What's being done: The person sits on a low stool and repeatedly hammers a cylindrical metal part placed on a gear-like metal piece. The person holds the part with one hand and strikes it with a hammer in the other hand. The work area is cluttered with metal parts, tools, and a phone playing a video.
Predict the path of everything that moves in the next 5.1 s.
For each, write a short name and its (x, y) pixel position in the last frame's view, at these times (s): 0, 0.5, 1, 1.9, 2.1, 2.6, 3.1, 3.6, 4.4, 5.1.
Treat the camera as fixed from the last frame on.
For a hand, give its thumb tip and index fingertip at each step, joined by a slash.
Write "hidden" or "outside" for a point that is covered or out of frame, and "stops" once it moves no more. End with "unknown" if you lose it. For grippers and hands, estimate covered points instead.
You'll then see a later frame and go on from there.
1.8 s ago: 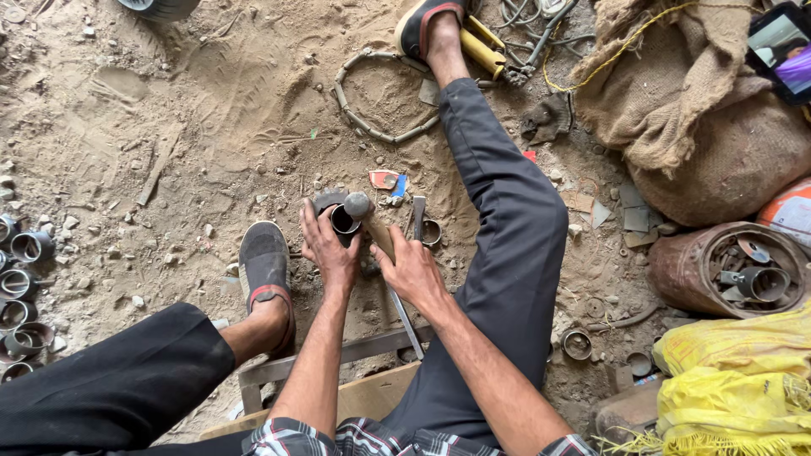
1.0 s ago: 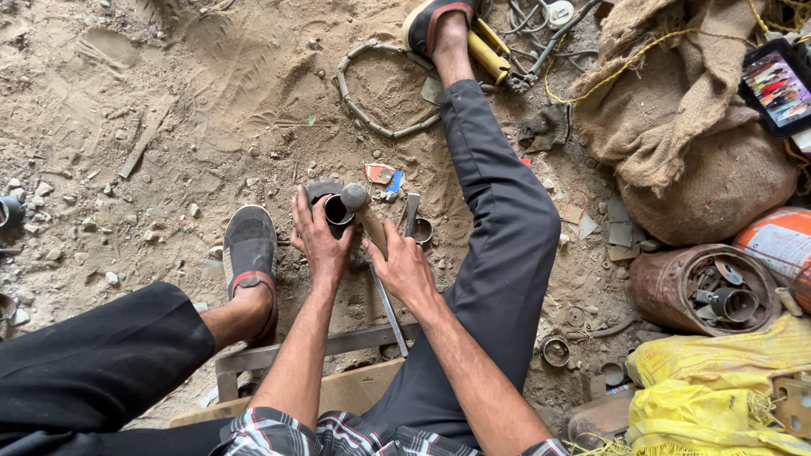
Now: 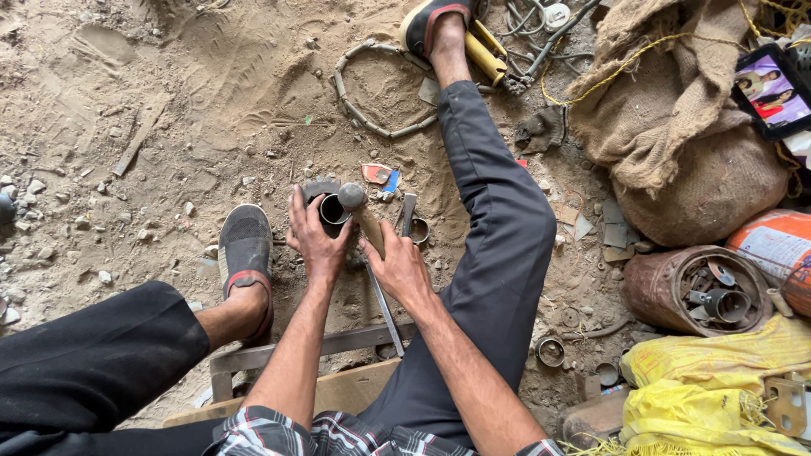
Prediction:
left hand: (353, 219)/(321, 195) (355, 223)/(330, 198) (354, 219)/(326, 204) (355, 221)/(328, 199) (356, 222)/(328, 201) (360, 227)/(334, 200) (356, 219)/(331, 203) (357, 221)/(332, 203) (359, 228)/(335, 200) (361, 227)/(339, 199)

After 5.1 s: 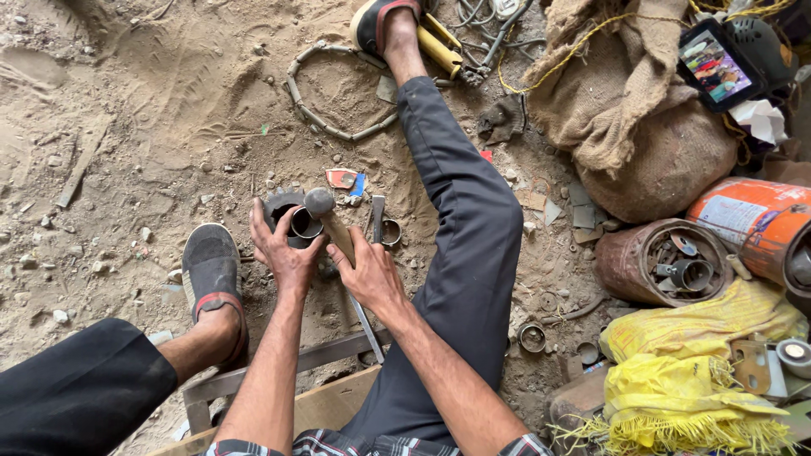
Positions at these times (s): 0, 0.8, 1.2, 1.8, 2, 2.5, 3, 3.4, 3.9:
wooden-handled hammer: (333, 224) (361, 240) (336, 231) (321, 228) stops
cylindrical metal sleeve: (307, 224) (337, 237) (309, 234) (302, 231) stops
left hand: (328, 238)/(302, 212) (351, 248)/(326, 224) (329, 242)/(296, 223) (319, 240)/(286, 218) stops
right hand: (330, 247)/(348, 236) (360, 261)/(377, 240) (332, 255)/(351, 238) (321, 251)/(337, 231) (318, 247)/(337, 227) (322, 249)/(339, 230) (321, 249)/(338, 228) (325, 249)/(341, 235) (322, 250)/(340, 238)

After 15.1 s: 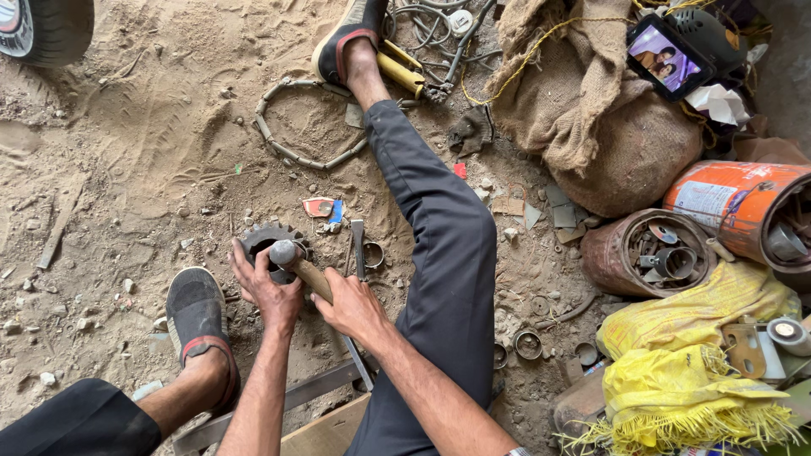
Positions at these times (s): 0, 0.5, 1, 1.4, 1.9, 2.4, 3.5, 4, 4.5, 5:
cylindrical metal sleeve: (283, 272) (281, 273) (280, 271) (283, 272) (288, 265) (283, 269) (290, 260) stops

